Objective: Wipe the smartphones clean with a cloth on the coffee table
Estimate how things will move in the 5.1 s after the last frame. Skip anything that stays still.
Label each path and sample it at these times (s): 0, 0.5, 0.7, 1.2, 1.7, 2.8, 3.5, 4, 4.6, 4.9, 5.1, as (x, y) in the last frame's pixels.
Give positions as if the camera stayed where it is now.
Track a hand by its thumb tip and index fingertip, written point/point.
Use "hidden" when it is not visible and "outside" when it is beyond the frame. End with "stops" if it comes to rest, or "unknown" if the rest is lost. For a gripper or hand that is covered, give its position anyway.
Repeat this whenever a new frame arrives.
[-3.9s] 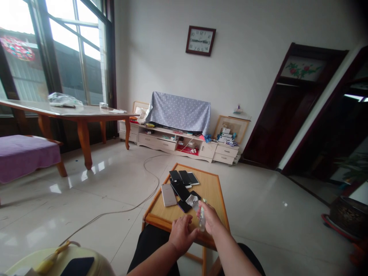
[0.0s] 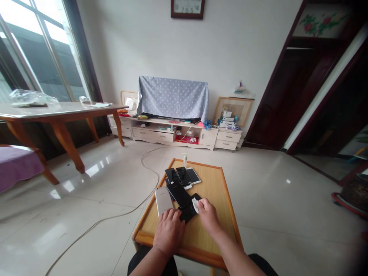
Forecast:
small white wipe: (196, 205) (195, 212) (189, 210) (191, 215) (204, 213) (198, 205) (198, 206) (198, 206) (198, 206) (200, 205) (202, 204)
dark smartphone with white sticker: (179, 194) (179, 194) (179, 194) (179, 194) (179, 194) (179, 196) (176, 199) stops
left hand: (183, 222)/(184, 215) (197, 217)/(197, 212) (197, 218)/(196, 214) (196, 224)/(196, 221) (189, 221)/(189, 217) (190, 211)/(192, 201) (185, 214)/(185, 206) (185, 212)/(179, 197) (182, 209)/(180, 197) (197, 228)/(191, 212) (199, 232)/(191, 214)
right hand: (198, 202)/(198, 207) (198, 211)/(195, 212) (197, 221)/(192, 217) (197, 222)/(192, 219) (211, 215)/(207, 214) (205, 208)/(202, 204) (205, 207)/(202, 203) (205, 207)/(201, 203) (205, 207)/(202, 203) (207, 206)/(204, 203) (209, 206)/(206, 204)

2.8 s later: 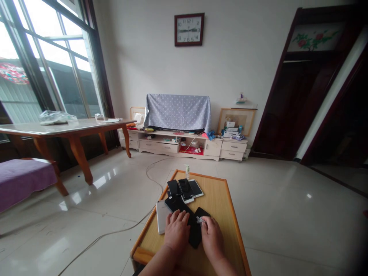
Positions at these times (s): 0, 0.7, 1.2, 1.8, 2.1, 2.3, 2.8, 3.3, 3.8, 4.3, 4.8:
small white wipe: (200, 220) (200, 221) (200, 221) (200, 220) (202, 220) (205, 219) (205, 227) (203, 240) (206, 229) (201, 225) (208, 218)
black smartphone with dark screen: (197, 227) (197, 227) (197, 227) (197, 227) (197, 226) (197, 227) (199, 239) (200, 241) (202, 229) stops
dark smartphone with white sticker: (180, 209) (177, 213) stops
left hand: (189, 226)/(191, 214) (184, 229)/(183, 220) (184, 226)/(179, 210) (181, 223)/(180, 210) (196, 245)/(190, 227) (197, 250)/(190, 229) (197, 268)/(193, 246) (190, 269)/(191, 240) unknown
right hand: (205, 223)/(202, 219) (205, 222)/(202, 218) (204, 222)/(202, 218) (205, 222)/(202, 218) (207, 221)/(205, 217) (209, 221)/(206, 218) (212, 229)/(206, 227) (208, 240)/(205, 241) (211, 231)/(205, 232) (202, 238)/(199, 224) (207, 230)/(206, 215)

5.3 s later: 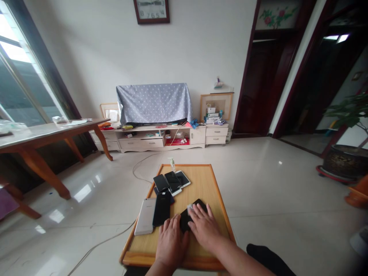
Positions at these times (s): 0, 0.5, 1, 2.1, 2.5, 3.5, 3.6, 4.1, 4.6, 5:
small white wipe: (190, 208) (194, 208) (187, 211) (179, 213) (184, 211) (194, 207) (183, 222) (188, 221) (187, 223) (179, 223)
right hand: (190, 225)/(187, 210) (194, 219)/(193, 210) (188, 220)/(185, 210) (183, 221)/(178, 212) (184, 220)/(181, 210) (192, 218)/(191, 209) (184, 236)/(181, 225) (191, 234)/(186, 225) (189, 236)/(188, 227) (180, 235)/(177, 228)

